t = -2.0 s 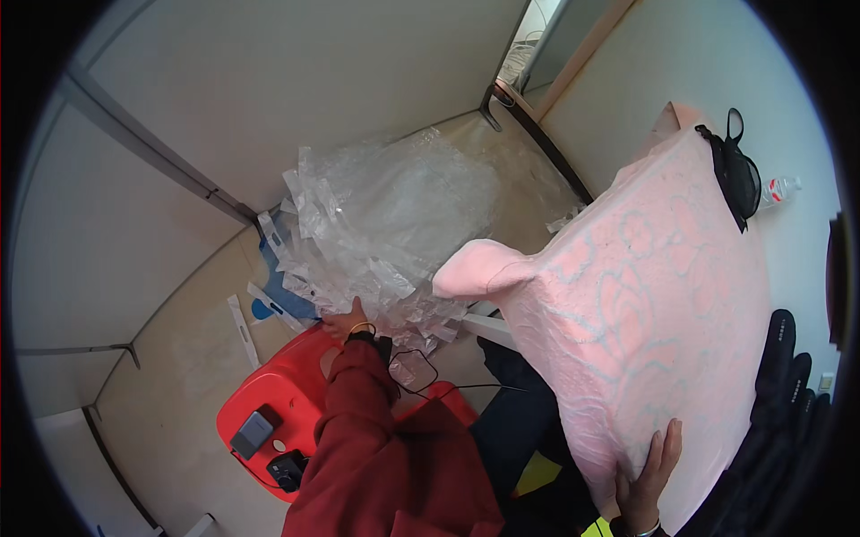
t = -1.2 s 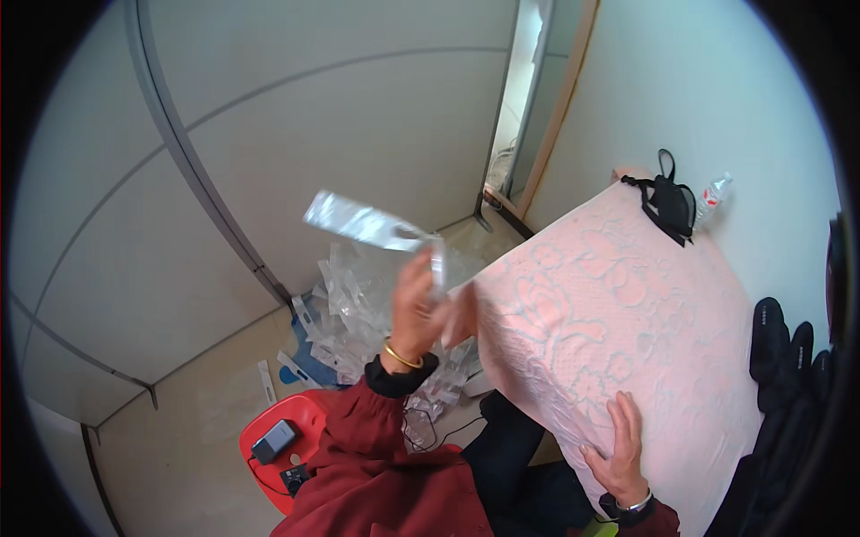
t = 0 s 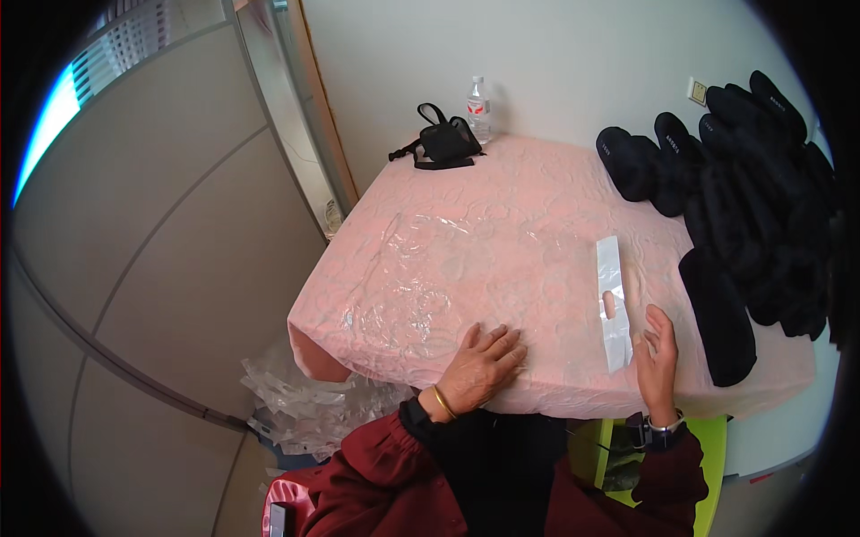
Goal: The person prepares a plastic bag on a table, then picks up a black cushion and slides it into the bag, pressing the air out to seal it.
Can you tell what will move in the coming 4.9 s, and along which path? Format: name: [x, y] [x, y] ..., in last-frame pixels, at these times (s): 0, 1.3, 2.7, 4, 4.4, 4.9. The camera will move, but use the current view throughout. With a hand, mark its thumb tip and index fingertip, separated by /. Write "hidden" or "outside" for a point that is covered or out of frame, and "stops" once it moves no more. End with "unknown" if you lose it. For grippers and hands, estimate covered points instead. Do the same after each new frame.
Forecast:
clear plastic bag with white handle strip: [477, 289] [502, 303] [496, 295] [525, 302] [523, 297] [523, 288]
left hand: [516, 376]/[522, 347] [498, 375]/[501, 328] [462, 391]/[442, 324] [414, 376]/[419, 354] [492, 402]/[505, 348] [468, 391]/[456, 319]
right hand: [642, 335]/[652, 309] [574, 397]/[588, 350] [574, 411]/[602, 343] [572, 431]/[574, 394] [545, 417]/[562, 348] [566, 412]/[585, 339]

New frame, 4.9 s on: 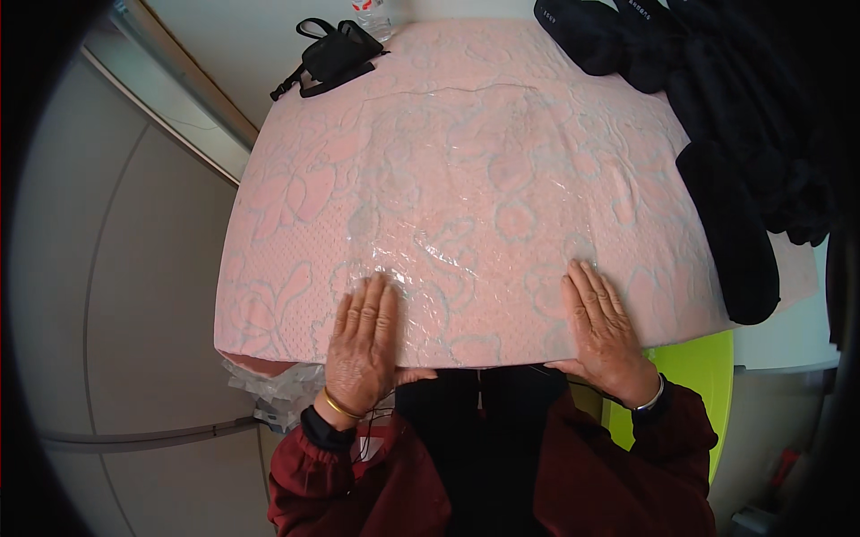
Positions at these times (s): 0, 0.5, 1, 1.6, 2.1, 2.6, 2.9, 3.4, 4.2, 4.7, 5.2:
clear plastic bag with white handle strip: [470, 222] [476, 260] [477, 255] [476, 241] [474, 254] [477, 253] [482, 264] [481, 270] [480, 268] [491, 282] [477, 269]
left hand: [432, 369]/[391, 288] [413, 405]/[366, 341] [530, 400]/[515, 319] [427, 377]/[374, 293] [483, 407]/[440, 320] [432, 354]/[384, 271] [431, 370]/[381, 289] [545, 400]/[520, 305] unknown
right hand: [556, 366]/[567, 280] [561, 401]/[587, 332] [515, 377]/[524, 307] [570, 364]/[593, 287] [528, 378]/[558, 295] [548, 358]/[576, 274] [552, 376]/[583, 297] [517, 361]/[534, 286] [578, 340]/[603, 269] [553, 331]/[569, 234] [536, 301]/[541, 223]

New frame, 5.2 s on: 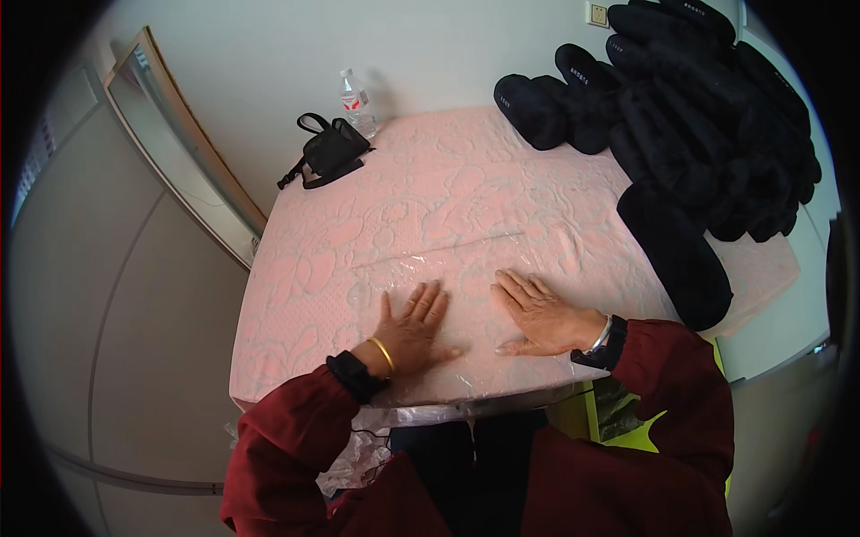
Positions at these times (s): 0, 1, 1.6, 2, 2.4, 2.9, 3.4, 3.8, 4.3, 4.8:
clear plastic bag with white handle strip: [450, 329] [460, 332] [408, 185] [434, 369] [459, 288] [459, 301] [455, 287] [460, 288] [466, 291] [473, 305]
left hand: [462, 356]/[442, 292] [369, 333]/[363, 337] [153, 180]/[173, 155] [181, 327]/[169, 320] [359, 368]/[359, 362] [344, 377]/[353, 361] [464, 405]/[423, 339] [423, 410]/[379, 348] [401, 406]/[397, 376] [404, 423]/[415, 420]
right hand: [502, 350]/[501, 285] [540, 307]/[547, 308] [662, 116]/[648, 94] [690, 250]/[702, 244] [570, 340]/[568, 341] [593, 332]/[577, 311] [499, 403]/[515, 332] [523, 395]/[532, 332] [539, 391]/[533, 365] [468, 445]/[465, 424]

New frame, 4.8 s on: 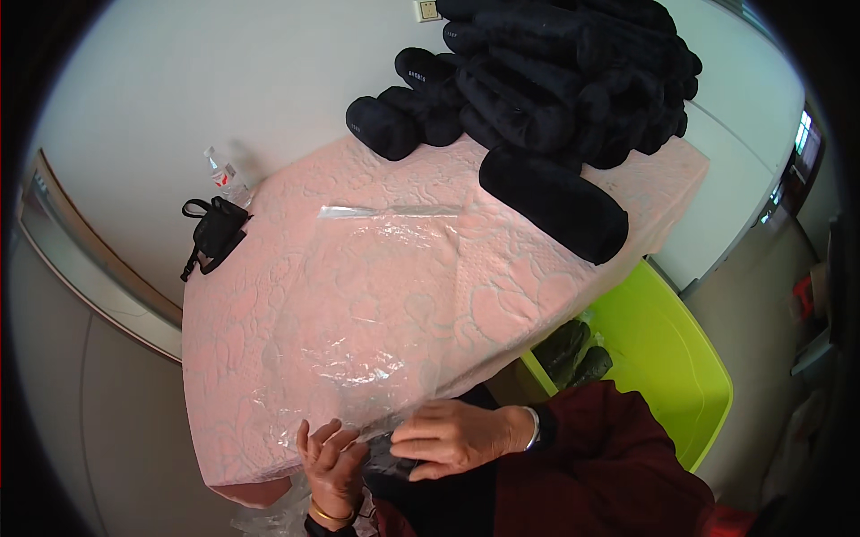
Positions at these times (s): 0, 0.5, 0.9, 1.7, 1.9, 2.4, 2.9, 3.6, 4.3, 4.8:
clear plastic bag with white handle strip: [370, 329] [355, 341] [349, 339] [336, 342] [342, 344] [347, 348] [353, 342] [366, 363] [359, 363] [379, 371]
left hand: [359, 458]/[365, 451] [234, 452]/[232, 436] [449, 411]/[426, 369] [316, 458]/[258, 418] [320, 469]/[260, 432] [438, 401]/[384, 354] [336, 420]/[287, 386] [321, 468]/[265, 442] [394, 421]/[338, 376] [320, 444]/[268, 413]
right hand: [417, 457]/[401, 439] [476, 343]/[466, 314] [461, 355]/[443, 314] [464, 374]/[446, 318] [475, 365]/[457, 312] [443, 388]/[420, 321] [465, 373]/[453, 304] [490, 402]/[479, 338] [489, 388]/[463, 304] [506, 397]/[484, 313]

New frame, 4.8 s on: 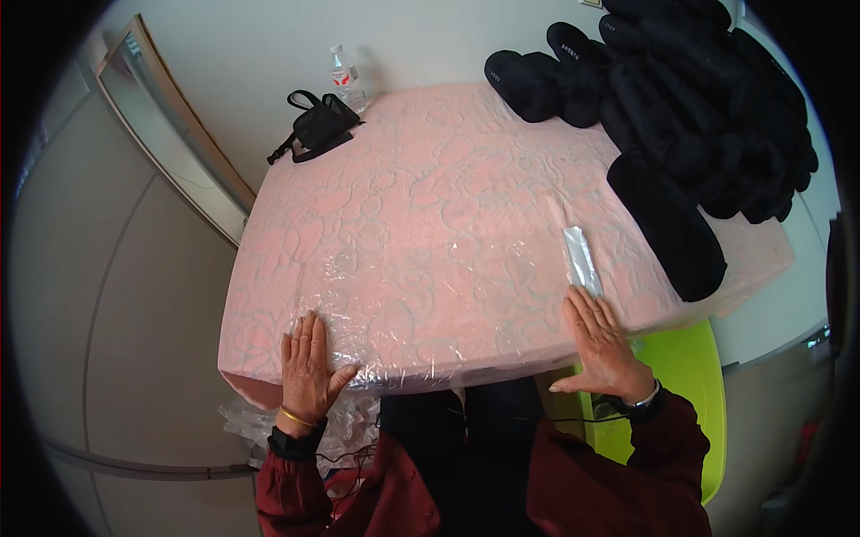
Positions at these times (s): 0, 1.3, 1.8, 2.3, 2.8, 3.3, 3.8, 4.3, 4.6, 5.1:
clear plastic bag with white handle strip: [450, 315] [447, 311] [432, 298] [443, 307] [446, 306] [441, 291] [358, 207] [421, 246] [431, 246] [446, 251]
left hand: [357, 367]/[315, 318] [304, 340]/[269, 305] [523, 339]/[504, 267] [367, 297]/[338, 256] [351, 290]/[341, 254] [322, 264]/[306, 262] [285, 258]/[283, 264] [348, 298]/[340, 286] [351, 319]/[331, 290] [402, 371]/[409, 340]
right hand: [554, 388]/[570, 298] [541, 327]/[556, 260] [511, 310]/[519, 249] [546, 310]/[554, 248] [544, 335]/[538, 289] [520, 426]/[511, 407] [509, 408]/[501, 390] [530, 336]/[530, 316] [546, 342]/[545, 334] [551, 332]/[554, 325]

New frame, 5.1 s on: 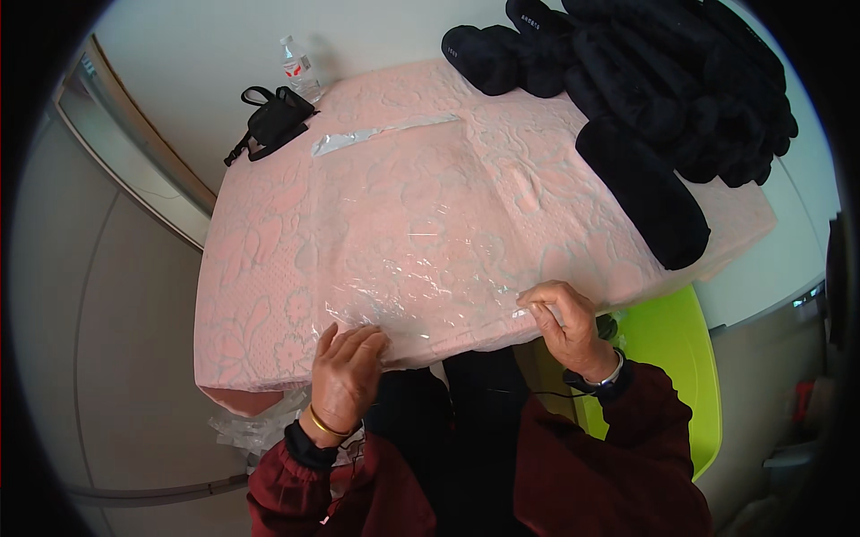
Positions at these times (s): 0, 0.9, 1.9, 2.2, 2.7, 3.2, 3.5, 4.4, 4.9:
clear plastic bag with white handle strip: [410, 235] [417, 237] [413, 244] [401, 239] [404, 234] [404, 250] [412, 256] [410, 253] [408, 268]
left hand: [377, 365]/[380, 333] [484, 360]/[450, 289] [373, 386]/[313, 331] [472, 388]/[428, 303] [392, 375]/[334, 308] [399, 398]/[340, 337] [403, 408]/[345, 351] [396, 371]/[337, 316] [448, 388]/[400, 328]
right hand: [530, 311]/[532, 304] [471, 341]/[466, 287] [494, 362]/[499, 280] [457, 367]/[453, 295] [482, 361]/[480, 286] [491, 387]/[491, 316] [489, 379]/[500, 311] [485, 358]/[506, 275] [469, 375]/[480, 298]

